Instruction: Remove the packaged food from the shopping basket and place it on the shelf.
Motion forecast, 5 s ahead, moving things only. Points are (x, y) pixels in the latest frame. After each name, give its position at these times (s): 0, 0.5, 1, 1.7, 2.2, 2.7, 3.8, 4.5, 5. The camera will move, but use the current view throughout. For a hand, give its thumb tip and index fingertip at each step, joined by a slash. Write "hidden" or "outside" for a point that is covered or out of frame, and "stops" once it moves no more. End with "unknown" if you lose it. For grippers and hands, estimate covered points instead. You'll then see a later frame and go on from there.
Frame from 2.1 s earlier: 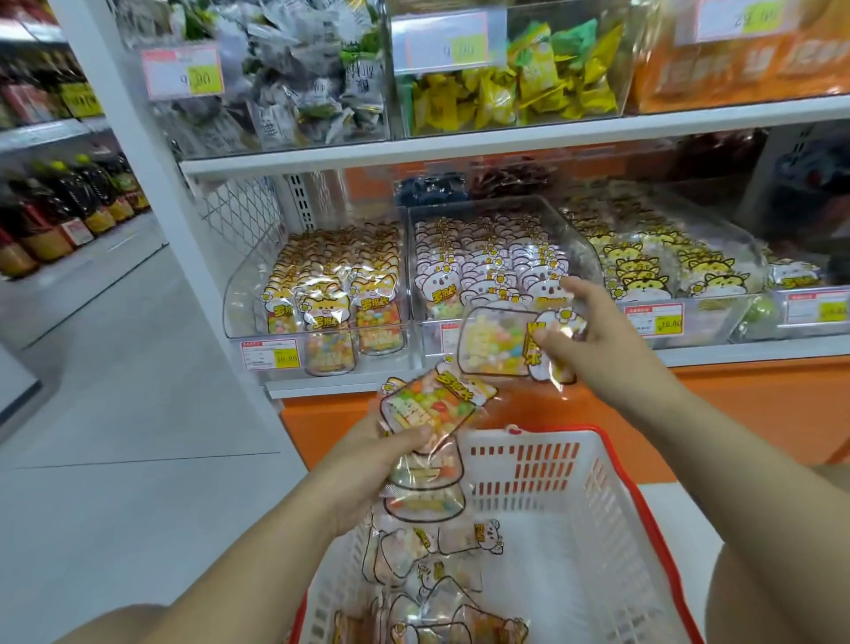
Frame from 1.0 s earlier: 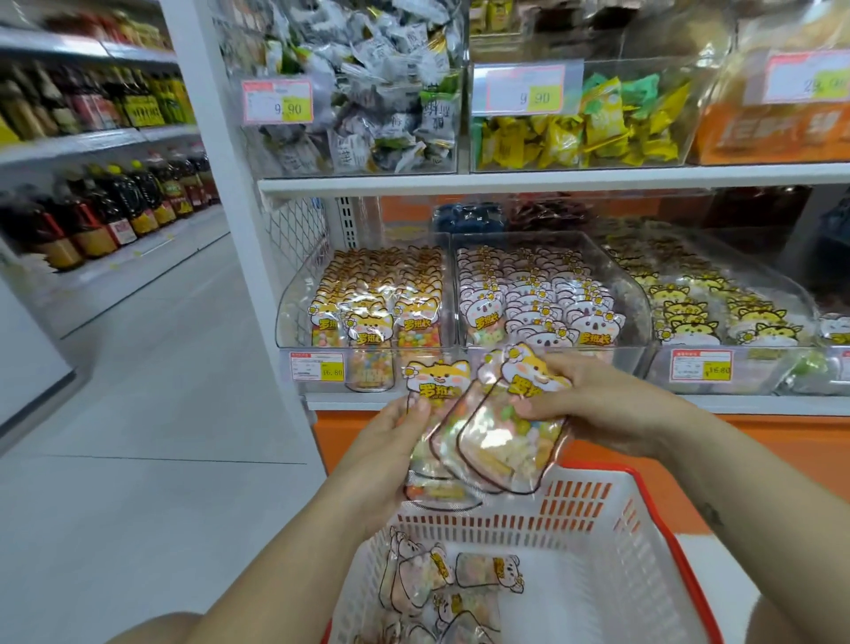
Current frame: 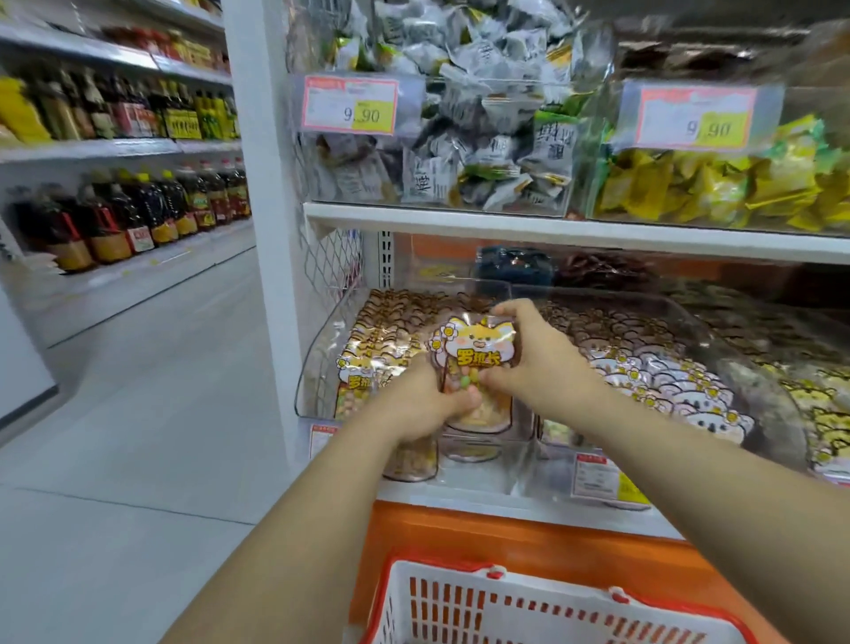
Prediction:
stack of fox candy pouches: (475, 372) (470, 416) (471, 409) (471, 427) stops
left hand: (495, 403)/(475, 385) (445, 417)/(423, 421) (399, 416)/(386, 427) (398, 412)/(394, 429) (503, 570)/(513, 552) outside outside outside outside
right hand: (479, 377)/(490, 318) (453, 409)/(453, 392) (426, 415)/(431, 454) (458, 426)/(457, 400) outside/(544, 640) outside outside outside outside

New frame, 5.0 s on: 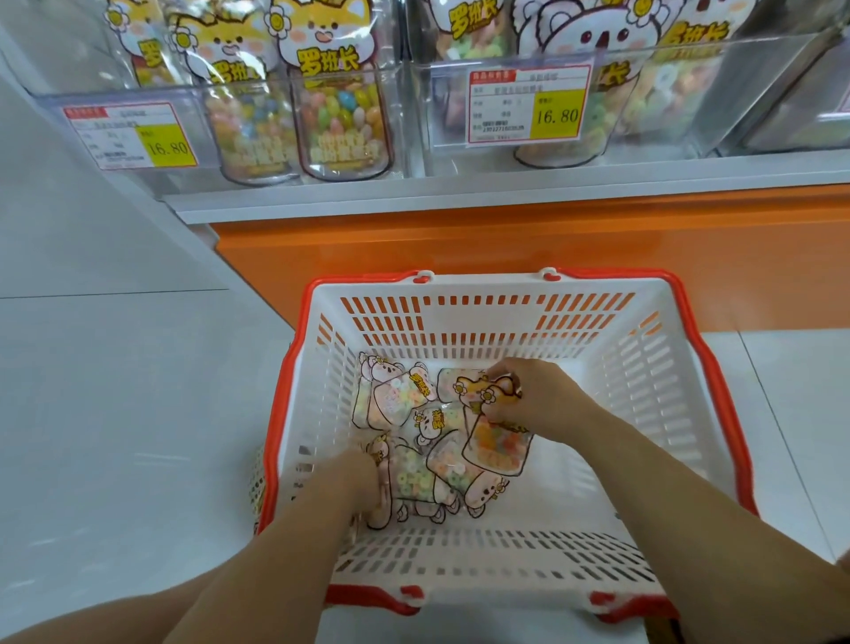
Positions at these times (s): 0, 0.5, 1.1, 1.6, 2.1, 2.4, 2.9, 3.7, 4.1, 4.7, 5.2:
bunch of fox candy pouches: (494, 428) (506, 411) (597, 318) (574, 309) (551, 327) (552, 277) (623, 316) (416, 222) outside (216, 68) (237, 95)
fox candy pouch: hidden hidden (465, 352) (454, 412) (442, 475) (435, 515) (395, 353) (325, 202) outside outside (92, 10)
left hand: (364, 488)/(360, 493) (349, 473)/(356, 485) (380, 370)/(445, 291) unknown
right hand: (487, 412)/(484, 378) (498, 393)/(517, 388) (606, 285)/(607, 248) (600, 277)/(591, 237) (540, 267)/(562, 261) (597, 292)/(590, 193) (714, 280)/(685, 206) (386, 206)/(398, 187) outside (155, 107)/(171, 86) (224, 79)/outside

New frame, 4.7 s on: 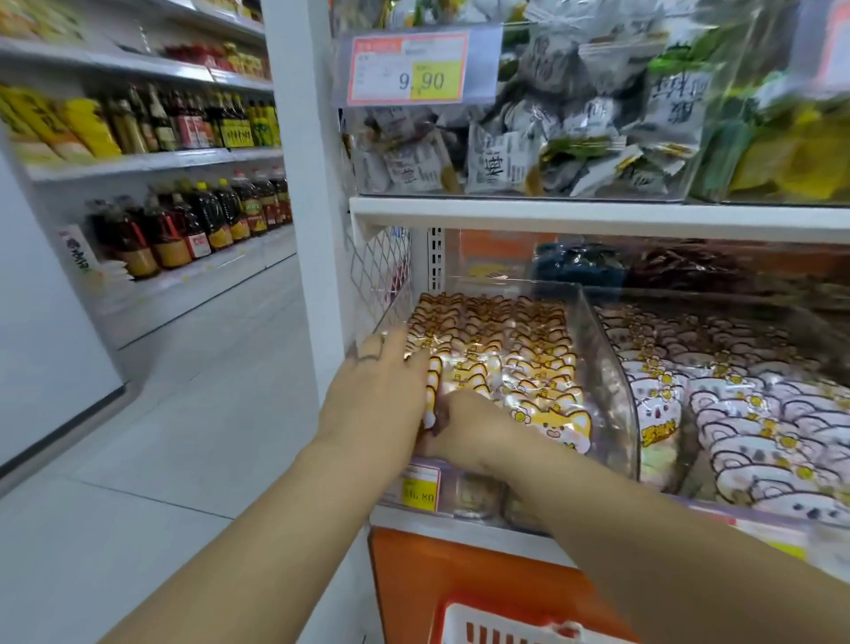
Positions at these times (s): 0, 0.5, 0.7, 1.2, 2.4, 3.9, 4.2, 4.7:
bunch of fox candy pouches: (433, 405) (442, 425) (486, 448) (492, 441) (459, 429) (444, 448) stops
fox candy pouch: (428, 398) (425, 418) (427, 426) (423, 428) hidden hidden hidden (406, 426)
left hand: (428, 409)/(427, 341) (389, 402)/(421, 348) (417, 421)/(438, 356) (388, 405)/(465, 350) (439, 428)/(425, 383) outside outside outside/(458, 636)
right hand: (404, 445)/(428, 441) (461, 438)/(460, 372) (515, 429)/(497, 390) (519, 423)/(519, 400) (474, 457)/(457, 435) outside outside outside

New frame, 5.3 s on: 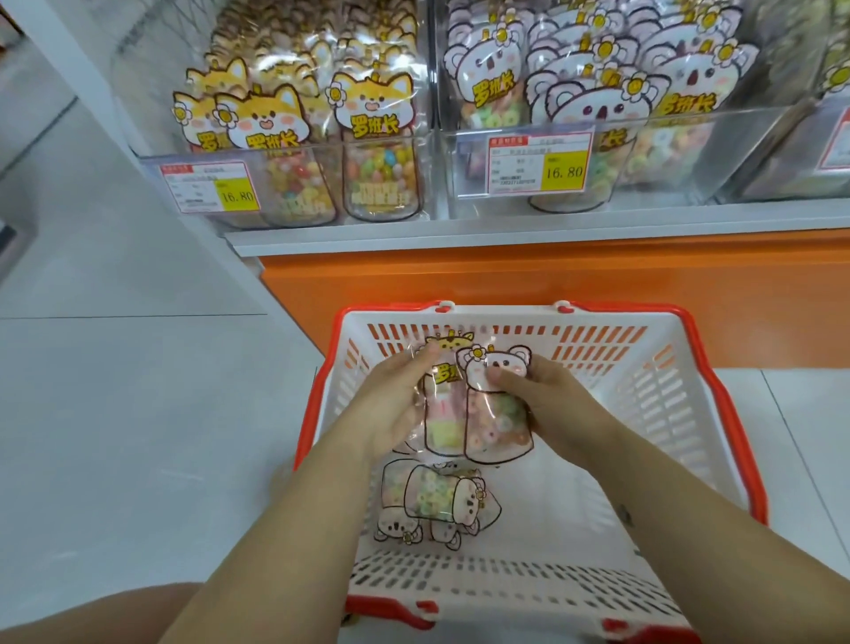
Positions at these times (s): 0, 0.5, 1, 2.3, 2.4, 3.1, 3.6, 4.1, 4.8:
yellow tiger candy pouch: (445, 396) (510, 369) (743, 302) outside outside outside outside outside outside
koala candy pouch: (495, 404) (599, 364) (816, 319) outside outside outside outside outside outside
left hand: (443, 345)/(447, 351) (511, 371)/(507, 351) (713, 306)/(736, 280) outside outside outside outside outside outside
right hand: (487, 372)/(483, 380) (613, 326)/(617, 348) outside outside outside outside outside outside outside

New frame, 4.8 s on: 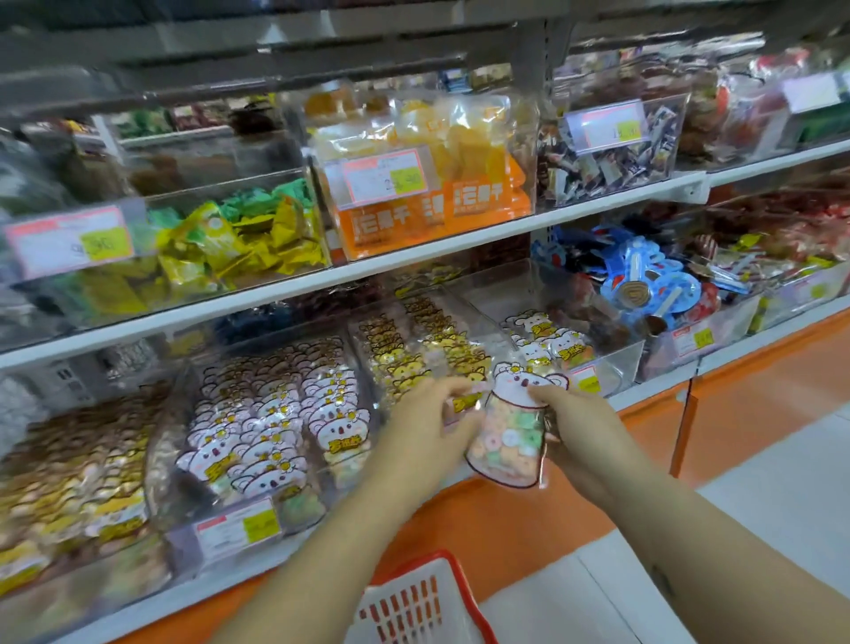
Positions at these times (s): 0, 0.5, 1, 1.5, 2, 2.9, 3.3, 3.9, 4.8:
koala candy pouch: (513, 428) (335, 434) (347, 415) (343, 444) (346, 452) (360, 447) stops
koala candy pouch: outside outside outside outside outside outside outside outside (352, 617)
left hand: (488, 415)/(480, 382) (331, 434)/(332, 420) (329, 414)/(318, 380) (337, 445)/(326, 414) (330, 434)/(321, 404) outside outside outside outside
right hand: (525, 396)/(519, 398) (342, 430)/(357, 376) (346, 409)/(357, 364) (359, 432)/(369, 428) (365, 482)/(351, 463) outside outside outside (306, 630)/(337, 603)

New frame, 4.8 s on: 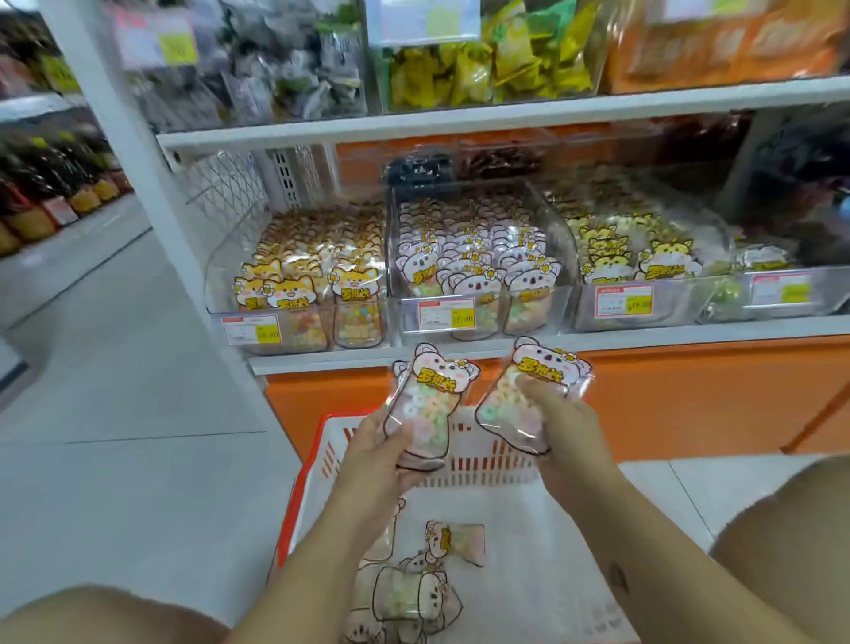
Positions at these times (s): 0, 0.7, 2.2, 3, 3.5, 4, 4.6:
koala candy pouch: (428, 405) (409, 391) (378, 232) (376, 250) (425, 251) (427, 272) (437, 288)
koala candy pouch: (531, 394) (508, 405) (430, 237) (417, 242) (422, 240) stops
left hand: (413, 431)/(411, 408) (409, 413)/(403, 381) (373, 239)/(358, 164) (374, 255)/(356, 185) (419, 255)/(407, 207) (423, 280)/(406, 247) (435, 291)/(419, 277)
right hand: (510, 382)/(514, 386) (483, 400)/(504, 375) (420, 228)/(440, 221) (402, 254)/(409, 224) (431, 262)/(433, 257) (442, 271)/(435, 242) (467, 286)/(444, 256)

